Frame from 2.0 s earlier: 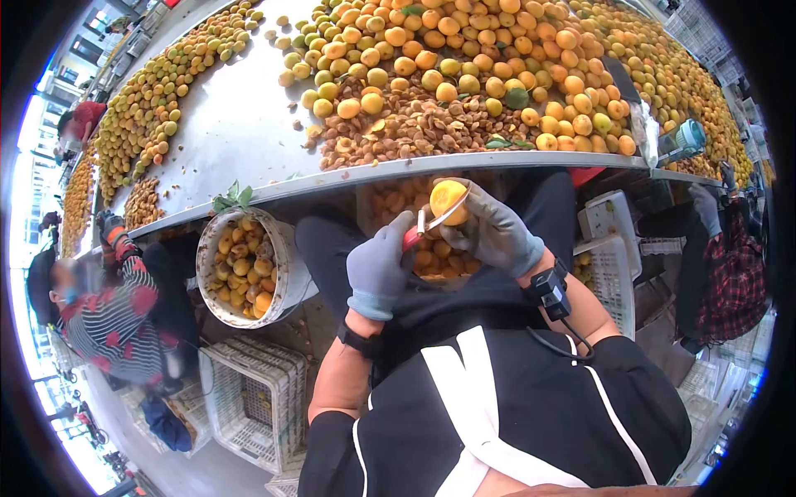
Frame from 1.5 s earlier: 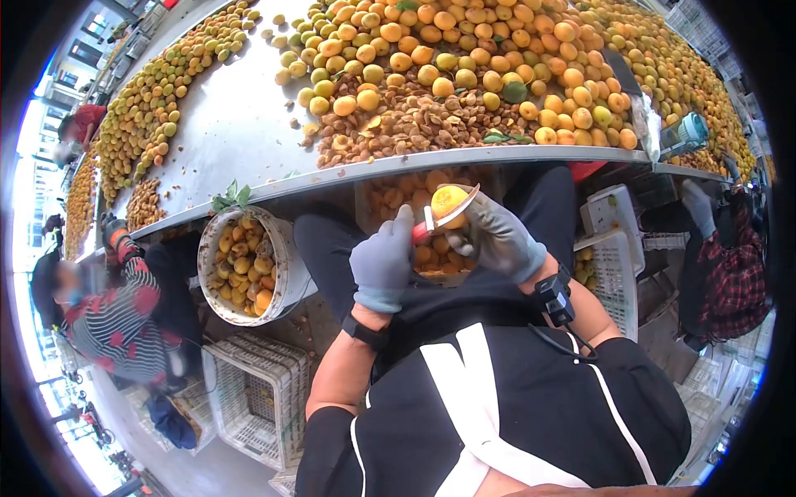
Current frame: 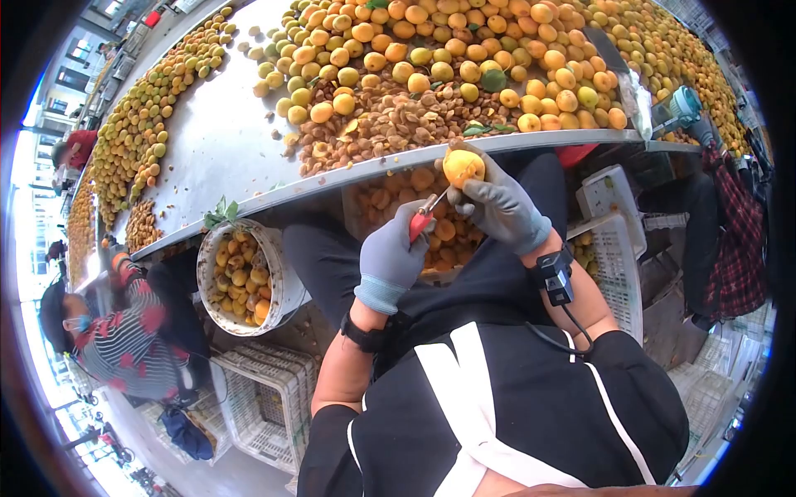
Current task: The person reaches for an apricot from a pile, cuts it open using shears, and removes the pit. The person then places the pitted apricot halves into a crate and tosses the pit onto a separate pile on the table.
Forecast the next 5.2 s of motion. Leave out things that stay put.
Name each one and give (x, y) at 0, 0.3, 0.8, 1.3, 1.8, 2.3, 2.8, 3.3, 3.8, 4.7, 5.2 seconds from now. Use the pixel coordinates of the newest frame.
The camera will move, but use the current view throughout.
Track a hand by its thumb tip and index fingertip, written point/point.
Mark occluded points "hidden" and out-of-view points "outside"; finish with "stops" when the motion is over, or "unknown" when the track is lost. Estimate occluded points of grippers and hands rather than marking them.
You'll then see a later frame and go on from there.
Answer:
red-handled curved knife: (427, 210) (430, 219) (403, 212) (418, 218) (407, 202) (380, 178) (435, 223) (443, 238) (441, 228) (439, 220) (441, 217)
yellow-orange apricot: (463, 168) (473, 173) (452, 167) (455, 198) (452, 187) (469, 173) (476, 191) (478, 206) (474, 203) (466, 198) (473, 194)
left hand: (423, 234)/(423, 205) (416, 238)/(422, 207) (395, 233)/(396, 202) (397, 227)/(396, 202) (388, 214)/(387, 190) (391, 205)/(388, 188) (424, 247)/(431, 218) (431, 257)/(435, 230) (431, 243)/(436, 221) (432, 235)/(432, 219) (437, 230)/(436, 217)
right hand: (474, 181)/(453, 152) (466, 200)/(463, 142) (464, 201)/(434, 129) (462, 226)/(428, 162) (461, 205)/(438, 156) (484, 175)/(464, 144) (485, 201)/(461, 163) (478, 229)/(459, 175) (464, 227)/(454, 173) (462, 204)/(450, 172) (456, 202)/(455, 172)

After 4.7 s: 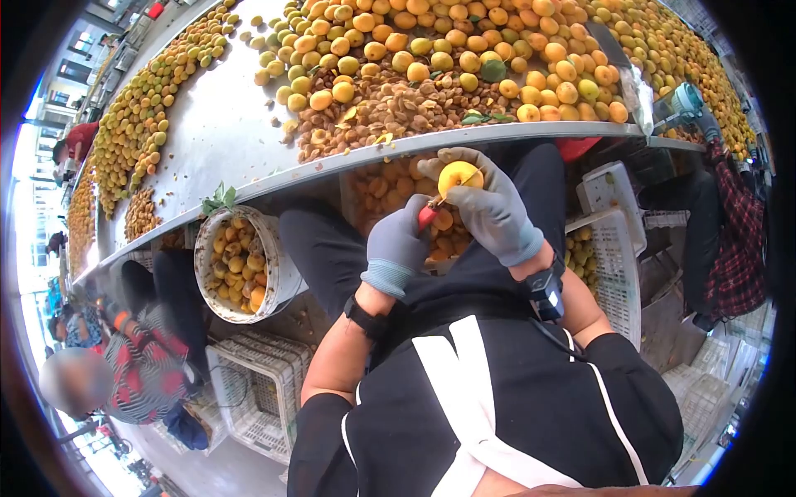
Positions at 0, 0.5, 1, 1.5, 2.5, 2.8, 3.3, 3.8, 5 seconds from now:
red-handled curved knife: (434, 206) (437, 203) (433, 196) (430, 201) (425, 195) (436, 189) (421, 189) (420, 191) (438, 201)
yellow-orange apricot: (460, 181) (468, 178) (464, 173) (462, 180) (461, 177) (465, 175) (466, 168) (446, 203) (442, 198)
left hand: (427, 221)/(427, 205) (432, 216)/(432, 203) (425, 201)/(427, 189) (430, 208)/(424, 204) (428, 204)/(425, 194) (432, 205)/(428, 195) (428, 212)/(429, 196) (427, 215)/(429, 205) (460, 236)/(427, 169)
right hand: (456, 187)/(444, 155) (450, 186)/(450, 156) (452, 176)/(449, 156) (445, 187)/(449, 159) (468, 174)/(446, 161) (482, 185)/(450, 153) (471, 164)/(453, 147) (447, 212)/(432, 190) (450, 196)/(439, 176)

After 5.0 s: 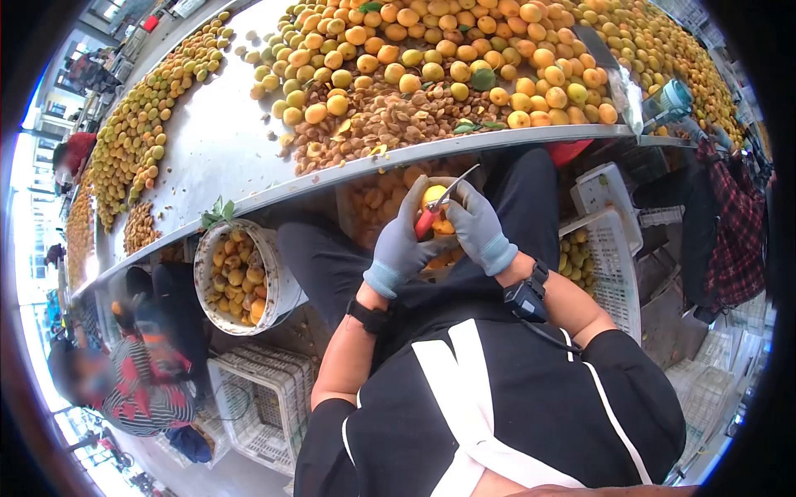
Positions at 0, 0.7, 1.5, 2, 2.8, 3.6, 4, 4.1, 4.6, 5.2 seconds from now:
red-handled curved knife: (433, 209) (394, 193) (401, 200) (433, 223) (431, 227) (337, 247) (314, 247) (311, 247) (296, 242) (310, 202)
yellow-orange apricot: (437, 206) (438, 156) (444, 160) (459, 187) (461, 203) hidden hidden hidden hidden hidden
left hand: (455, 243)/(421, 178) (427, 218)/(403, 183) (415, 218)/(408, 194) (432, 241)/(431, 212) (417, 257)/(417, 238) (360, 267)/(364, 259) (338, 263)/(346, 256) (334, 264)/(343, 256) (319, 255)/(334, 244) (330, 214)/(346, 211)
right hand: (444, 204)/(432, 185) (441, 153)/(424, 140) (450, 174)/(434, 132) (452, 212)/(448, 161) (476, 195)/(455, 178) (439, 176)/(429, 174) (423, 187)/(422, 173) (420, 175)/(423, 163) (427, 241)/(428, 228) (429, 270)/(429, 270)

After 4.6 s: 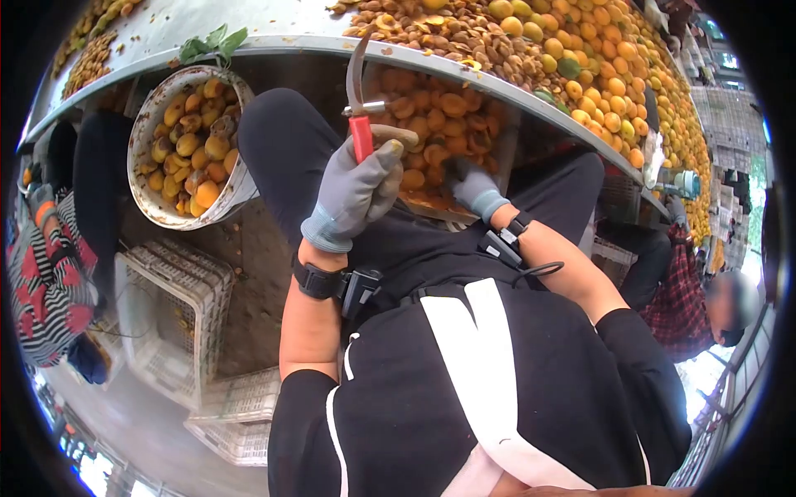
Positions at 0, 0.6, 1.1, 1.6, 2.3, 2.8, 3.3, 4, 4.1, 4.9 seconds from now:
red-handled curved knife: (358, 111) (385, 72) (389, 118) (380, 182) (353, 244) (354, 183) (347, 216) (298, 251) (296, 262) (294, 251)
white crate of apricot halves: (435, 134) (444, 131) (428, 148) (436, 136) (436, 136) (436, 136) (439, 144) (428, 152) (422, 160) (418, 182)
left hand: (394, 143)/(411, 139) (417, 99)/(423, 105) (418, 132)/(423, 140) (404, 204)/(411, 212) (375, 283)/(377, 278) (388, 200)/(384, 196) (376, 243)/(379, 234) (329, 281)/(336, 264) (327, 293)/(334, 275) (327, 280)/(337, 260)
right hand: (445, 178)/(448, 166) (439, 209)/(434, 209) (429, 261)/(431, 258) (391, 358)/(388, 356) (389, 324)/(387, 326) (378, 259)/(370, 263) (435, 196)/(424, 191) (422, 222)/(416, 211) (413, 237)/(407, 230) (404, 264)/(399, 269)

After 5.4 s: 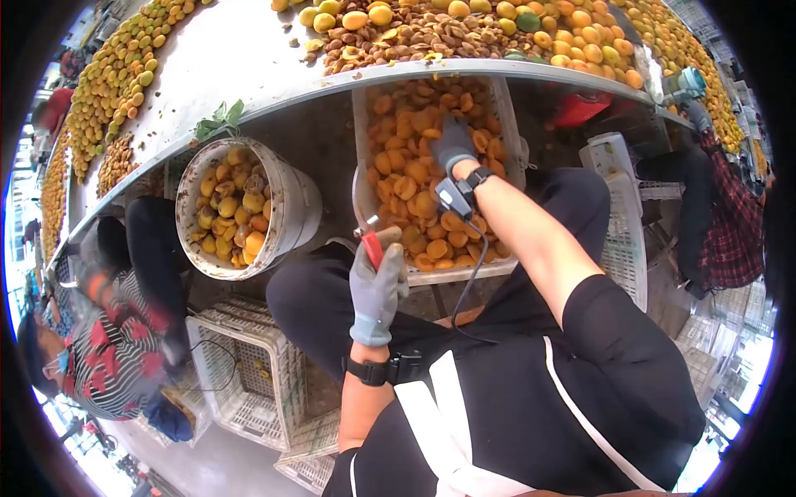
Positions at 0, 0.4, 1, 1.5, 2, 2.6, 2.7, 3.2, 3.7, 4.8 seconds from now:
red-handled curved knife: (366, 229) (382, 228) (369, 229) (346, 213) (338, 193) (334, 115) (332, 120) (307, 100) (302, 53) (302, 53)
left hand: (392, 244)/(396, 232) (407, 243)/(404, 230) (394, 257)/(394, 243) (381, 255)/(379, 235) (367, 214)/(370, 203) (350, 87)/(354, 98) (337, 85)/(343, 98) (317, 40)/(330, 40) (269, 40)/(291, 79) (145, 259)/(159, 238)
right hand: (435, 141)/(450, 118) (433, 153)/(433, 130) (419, 147)/(418, 130) (437, 302)/(431, 287) (436, 273)/(427, 267) (427, 228)/(408, 226) (428, 220)/(416, 228) (490, 184)/(475, 197) (595, 86)/(574, 98) (679, 98)/(657, 114)

